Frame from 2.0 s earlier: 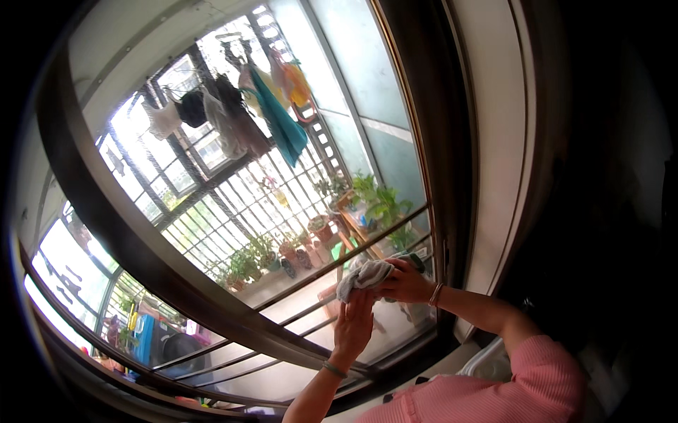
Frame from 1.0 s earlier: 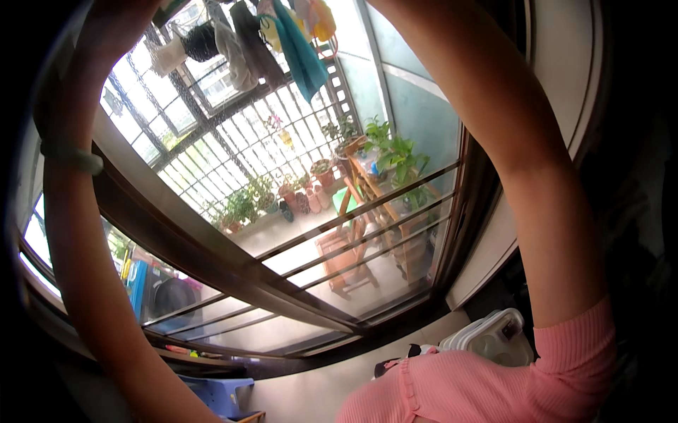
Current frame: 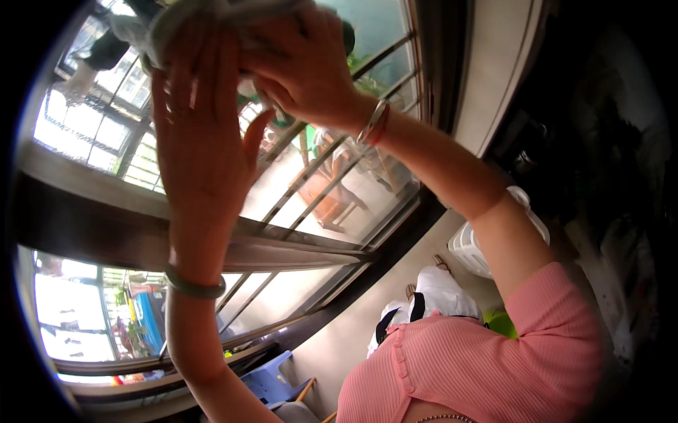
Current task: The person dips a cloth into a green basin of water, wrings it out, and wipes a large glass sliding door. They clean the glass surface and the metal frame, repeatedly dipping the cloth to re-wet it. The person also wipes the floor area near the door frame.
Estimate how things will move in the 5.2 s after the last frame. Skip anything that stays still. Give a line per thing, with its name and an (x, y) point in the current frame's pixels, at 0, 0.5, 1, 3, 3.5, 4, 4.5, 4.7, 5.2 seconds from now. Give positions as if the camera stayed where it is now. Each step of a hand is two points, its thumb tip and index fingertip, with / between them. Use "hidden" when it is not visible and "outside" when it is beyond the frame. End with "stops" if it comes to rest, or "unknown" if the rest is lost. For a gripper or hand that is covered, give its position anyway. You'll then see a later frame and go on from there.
grey cloth with green stripes: (207, 19) (314, 111) (365, 97) (413, 182) (414, 191) (411, 191) (404, 199) (389, 206) (372, 212)
left hand: (263, 111)/(230, 38) (325, 180)/(326, 124) (351, 158)/(375, 116) (395, 192)/(406, 189) (398, 201)/(410, 198) (398, 201)/(409, 195) (391, 206)/(399, 202) (374, 212)/(383, 210) (355, 220)/(368, 218)
right hand: (248, 74)/(231, 67) (312, 162)/(308, 142) (342, 148)/(355, 122) (399, 195)/(405, 190) (403, 203)/(409, 198) (395, 203)/(406, 195) (386, 210)/(395, 207) (371, 217)/(384, 216) (345, 228)/(363, 221)

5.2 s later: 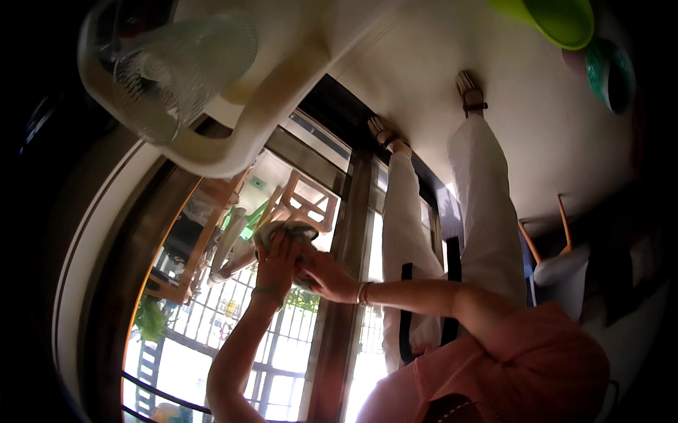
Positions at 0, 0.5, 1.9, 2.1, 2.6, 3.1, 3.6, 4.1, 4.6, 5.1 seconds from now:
grey cloth with green stripes: (284, 237) (287, 246) (296, 255) (300, 256) (316, 273) (322, 255) (321, 235) (329, 211) (339, 180) (336, 173)
left hand: (298, 264)/(294, 241) (291, 273)/(295, 252) (300, 268)/(297, 257) (299, 271)/(298, 259) (321, 309)/(322, 299) (330, 283)/(329, 264) (330, 263)/(334, 243) (332, 236)/(335, 221) (341, 205)/(343, 188) (338, 193)/(339, 178)
right hand: (311, 287)/(296, 268) (310, 293)/(297, 271) (339, 293)/(329, 264) (338, 292)/(329, 267) (335, 274)/(331, 264) (336, 258)/(328, 244) (333, 236)/(330, 231) (338, 216)/(336, 207) (346, 207)/(348, 204) (345, 207)/(348, 196)

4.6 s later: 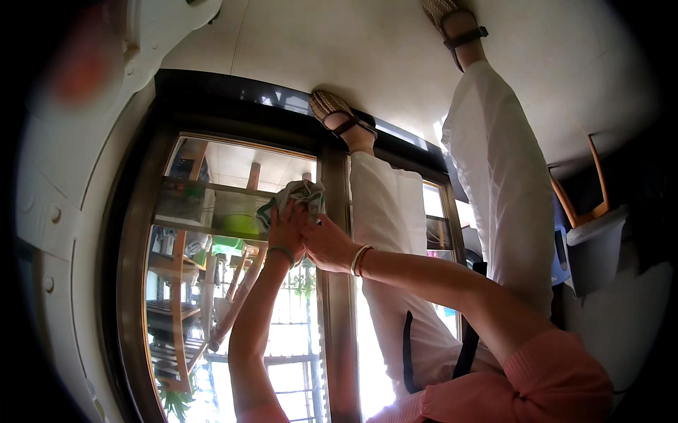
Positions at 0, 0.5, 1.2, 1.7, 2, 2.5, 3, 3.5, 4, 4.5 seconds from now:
grey cloth with green stripes: (295, 205) (291, 191) (289, 187) (275, 192) (218, 196) (176, 195) (189, 148) (213, 134) (300, 152) (270, 202)
left hand: (309, 233)/(306, 209) (301, 218)/(297, 195) (289, 214)/(286, 191) (267, 218)/(261, 194) (209, 239)/(200, 214) (198, 224)/(161, 213) (212, 166)/(180, 152) (239, 156)/(214, 140) (312, 192)/(306, 169) (277, 253)/(267, 227)
right hand: (310, 247)/(313, 241) (312, 242)/(310, 227) (315, 245)/(316, 229) (317, 243)/(312, 226) (317, 242)/(311, 224) (317, 241)/(315, 234) (314, 239)/(307, 219) stops

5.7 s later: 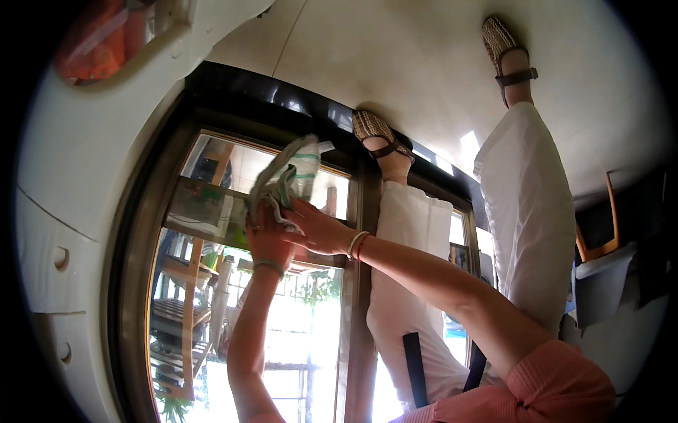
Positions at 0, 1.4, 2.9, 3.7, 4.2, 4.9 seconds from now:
grey cloth with green stripes: (284, 185) (251, 144) (308, 366) (182, 266) (181, 294) (184, 255)
left hand: (290, 231)/(279, 206) (276, 171)/(257, 149) (325, 404)/(310, 387) (204, 305)/(181, 285) (206, 324)/(180, 307) (220, 225)/(200, 203)
right hand: (283, 239)/(283, 214) (315, 185)/(318, 165) (317, 404)/(293, 381) (325, 344)/(313, 312) (227, 375)/(199, 345) (200, 286)/(192, 253)

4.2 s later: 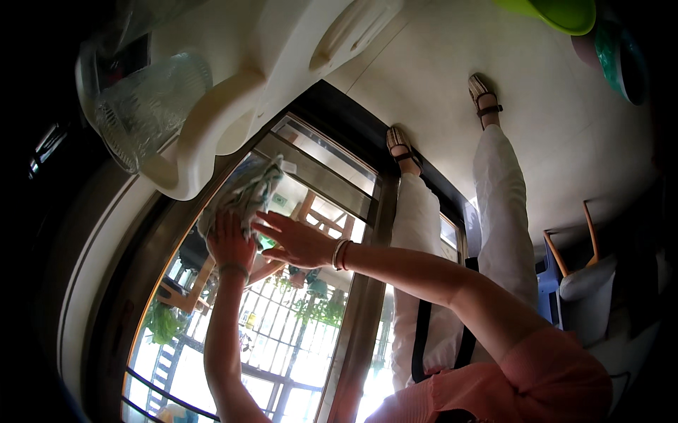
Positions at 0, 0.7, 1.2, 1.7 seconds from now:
grey cloth with green stripes: (242, 201) (252, 180) (325, 192) (320, 273)
left hand: (248, 234)/(234, 212) (283, 174)/(273, 155) (329, 221)/(326, 206) (320, 322)/(323, 299)
right hand: (266, 254)/(256, 221) (271, 189)/(270, 171) (325, 217)/(322, 210) (328, 324)/(316, 297)

